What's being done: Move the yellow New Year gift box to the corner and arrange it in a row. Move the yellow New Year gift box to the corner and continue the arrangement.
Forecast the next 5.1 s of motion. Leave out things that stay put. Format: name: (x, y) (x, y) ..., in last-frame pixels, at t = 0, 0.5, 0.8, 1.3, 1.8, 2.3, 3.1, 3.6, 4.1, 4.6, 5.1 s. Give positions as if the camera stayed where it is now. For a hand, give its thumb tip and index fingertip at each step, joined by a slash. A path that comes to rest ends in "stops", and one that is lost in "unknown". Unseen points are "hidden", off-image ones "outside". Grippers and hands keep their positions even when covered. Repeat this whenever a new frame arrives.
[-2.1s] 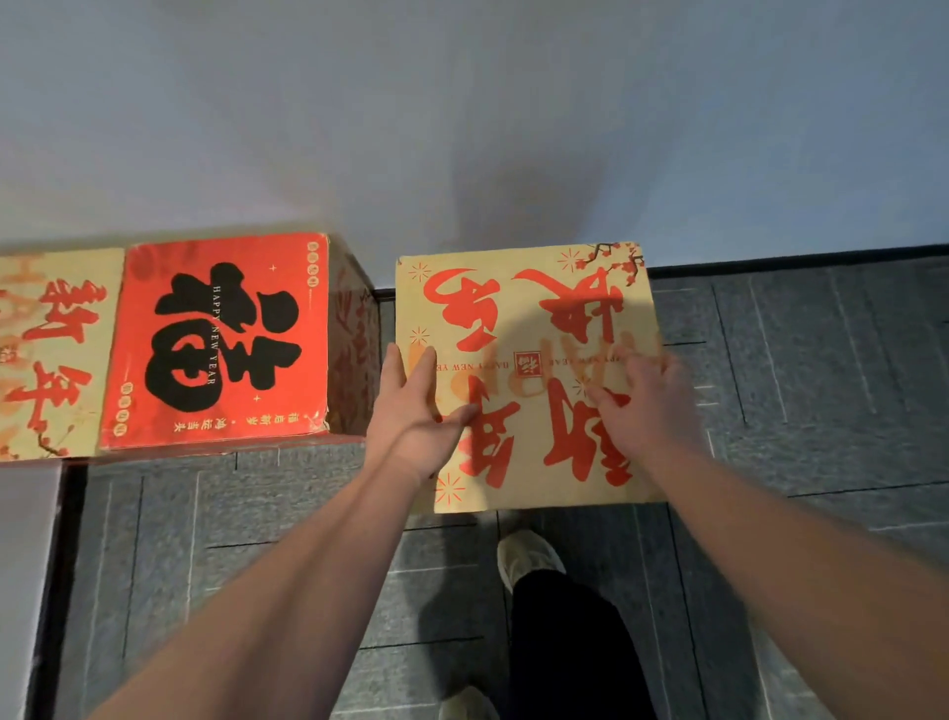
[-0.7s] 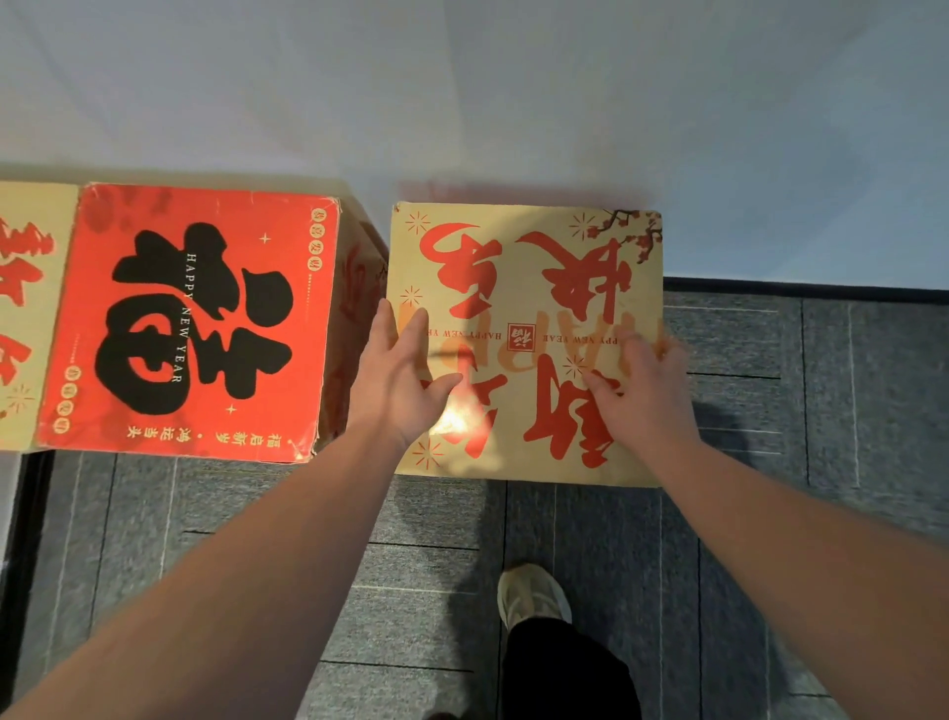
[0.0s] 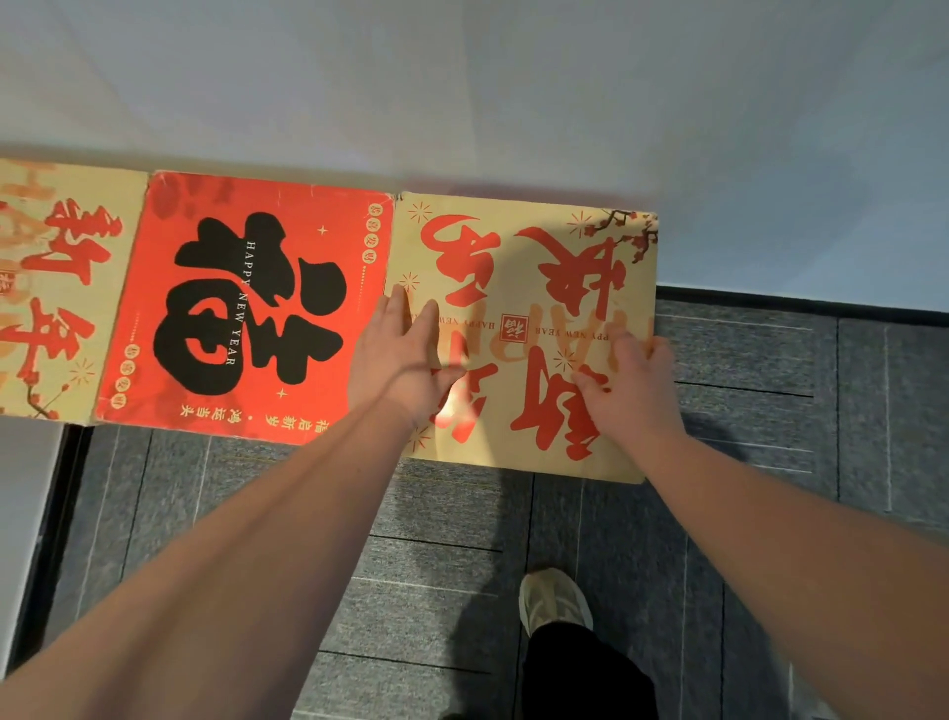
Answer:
yellow New Year gift box: (519, 334) (538, 328) (541, 310) stops
left hand: (467, 359)/(429, 291) (435, 370)/(394, 311) (303, 435)/(251, 378) outside outside outside unknown
right hand: (575, 366)/(612, 321) (569, 370)/(598, 323) (431, 417)/(441, 358) outside outside outside unknown

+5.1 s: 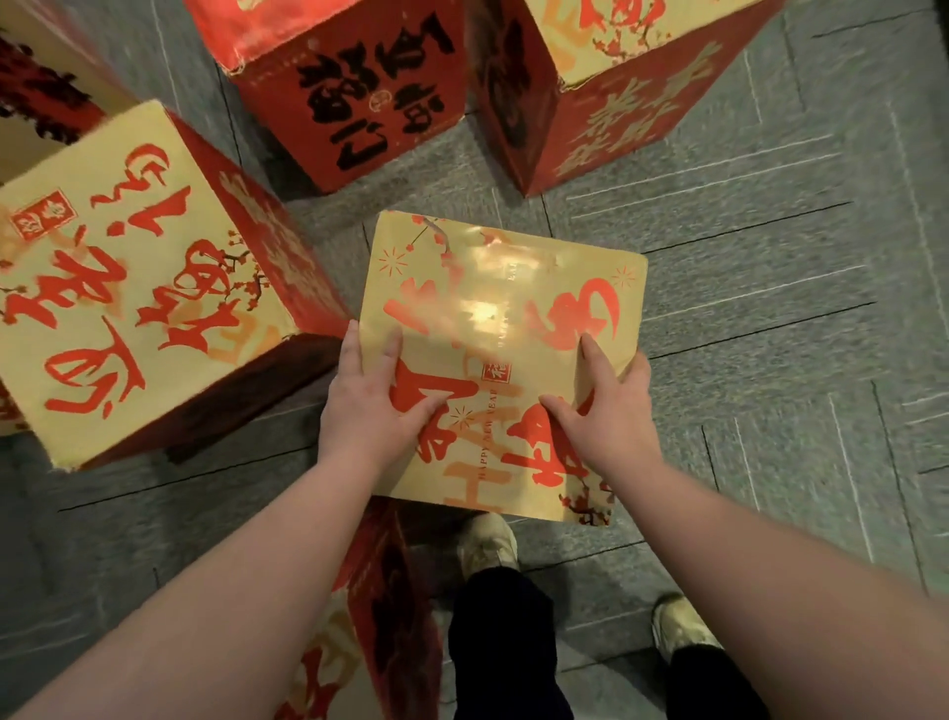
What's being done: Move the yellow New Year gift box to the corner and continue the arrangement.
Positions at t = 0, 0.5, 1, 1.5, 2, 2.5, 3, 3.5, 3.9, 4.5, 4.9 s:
yellow New Year gift box: (498, 370) (694, 394) outside outside outside outside outside outside outside outside outside
left hand: (442, 389)/(390, 318) (713, 405)/(683, 308) outside outside outside outside outside outside outside outside outside
right hand: (544, 390)/(590, 328) (809, 443)/(870, 404) outside outside outside outside outside outside outside outside outside

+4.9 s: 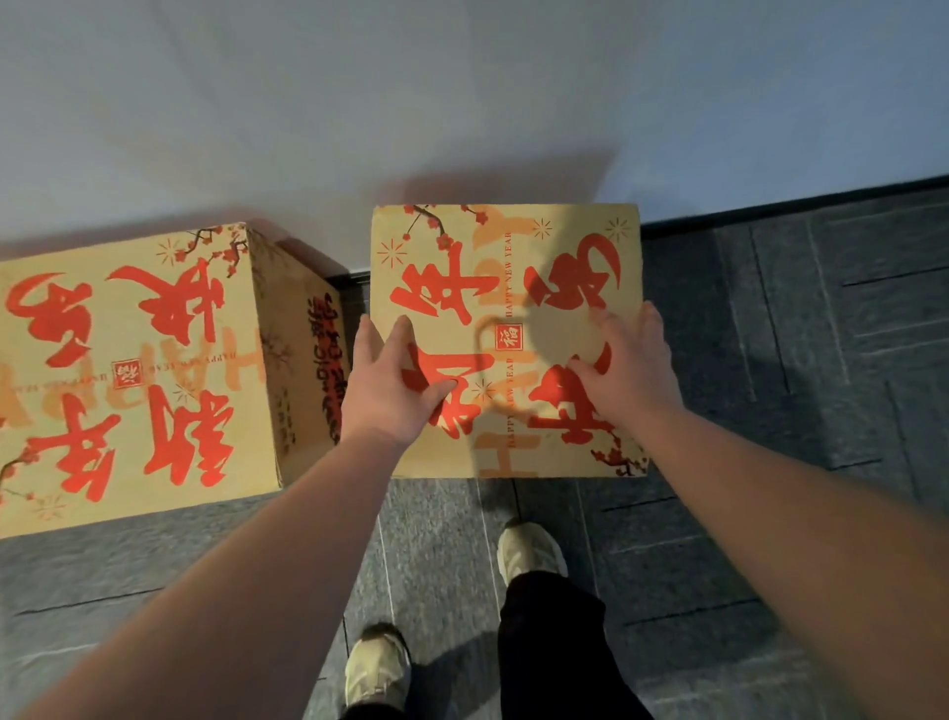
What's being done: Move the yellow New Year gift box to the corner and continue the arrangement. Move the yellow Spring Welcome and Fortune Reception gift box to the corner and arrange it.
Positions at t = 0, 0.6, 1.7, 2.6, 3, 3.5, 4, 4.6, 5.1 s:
yellow New Year gift box: (509, 340) (483, 336) (432, 329) (459, 283) stops
left hand: (454, 373)/(404, 314) (419, 372)/(364, 313) (351, 374)/(287, 312) (222, 506)/(130, 468) outside outside outside outside outside
right hand: (573, 355)/(595, 300) (535, 346)/(555, 295) (470, 339)/(480, 293) (344, 408)/(342, 356) outside outside outside outside outside

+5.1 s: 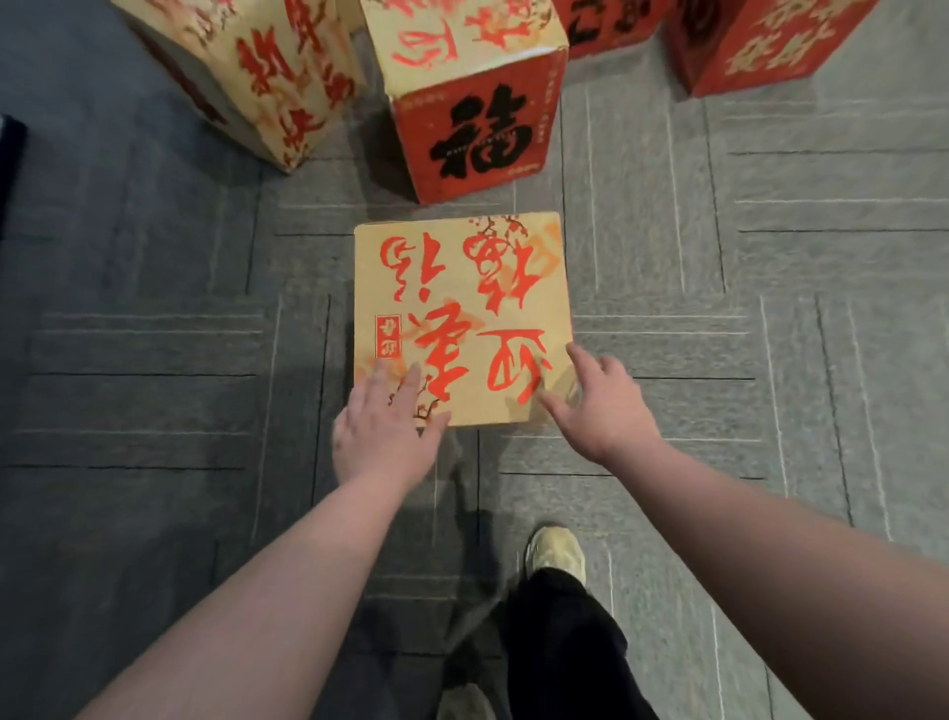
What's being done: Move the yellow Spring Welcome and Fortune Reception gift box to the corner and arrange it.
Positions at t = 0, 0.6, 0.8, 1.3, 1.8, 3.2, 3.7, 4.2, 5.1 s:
yellow Spring Welcome gift box: (463, 319) (463, 319) (471, 323) (478, 326) (629, 358) outside outside hidden hidden
left hand: (448, 406)/(409, 351) (432, 335)/(384, 284) (423, 329)/(375, 281) (429, 326)/(387, 277) (602, 337)/(581, 263) outside unknown
right hand: (538, 386)/(571, 341) (501, 328)/(535, 277) (495, 323)/(532, 270) (506, 328)/(546, 285) (682, 375)/(742, 356) outside unknown

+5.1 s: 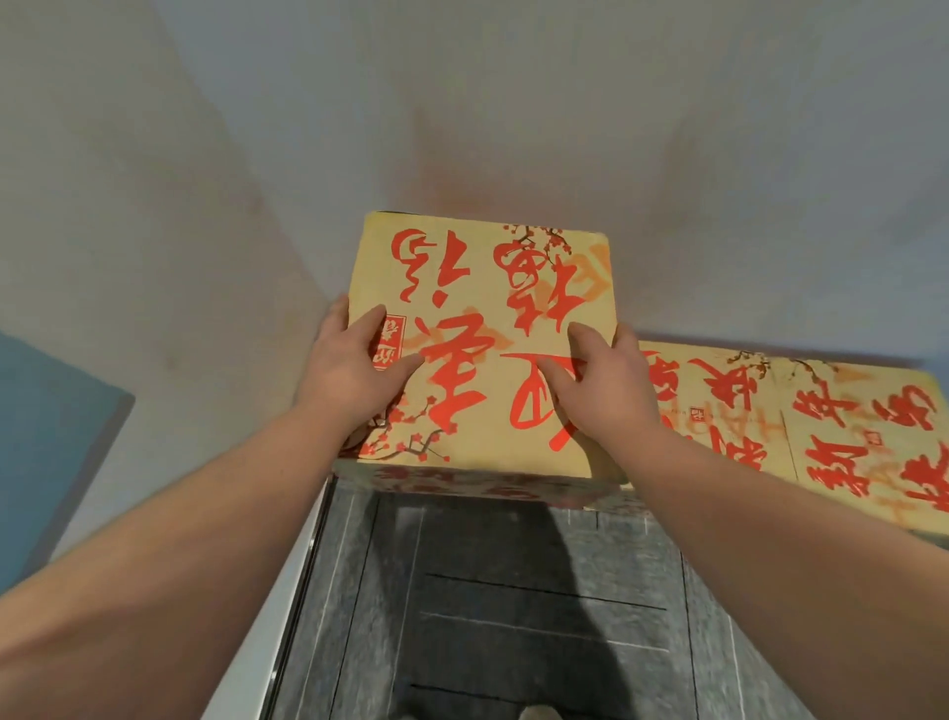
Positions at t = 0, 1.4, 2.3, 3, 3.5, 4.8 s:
yellow Spring Welcome gift box: (480, 349) (377, 283) (332, 285) (318, 284) (315, 289) (246, 487)
left hand: (424, 347)/(376, 298) (346, 301)/(318, 266) (314, 301)/(278, 266) (304, 304)/(266, 265) (300, 302)/(265, 261) outside
right hand: (537, 352)/(566, 326) (446, 307)/(474, 288) (404, 305)/(434, 288) (389, 304)/(422, 287) (383, 304)/(419, 289) outside/(209, 717)

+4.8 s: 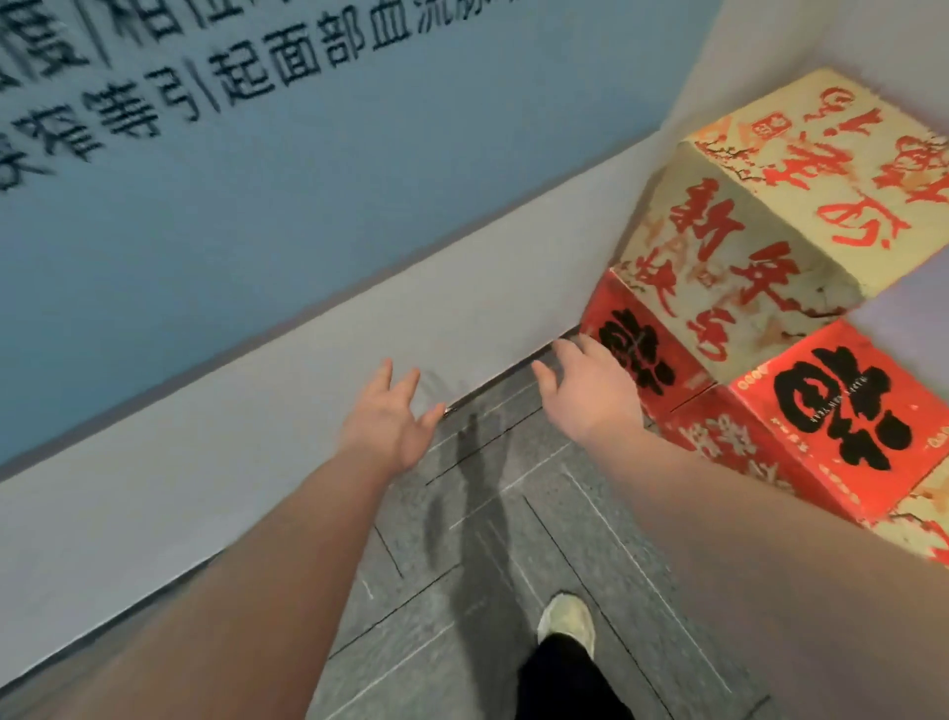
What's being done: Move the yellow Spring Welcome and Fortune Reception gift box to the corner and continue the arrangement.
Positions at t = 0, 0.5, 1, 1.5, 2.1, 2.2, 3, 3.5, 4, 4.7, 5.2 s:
left hand: (442, 396)/(414, 358) outside outside unknown
right hand: (539, 361)/(556, 357) outside/(127, 666) outside outside unknown

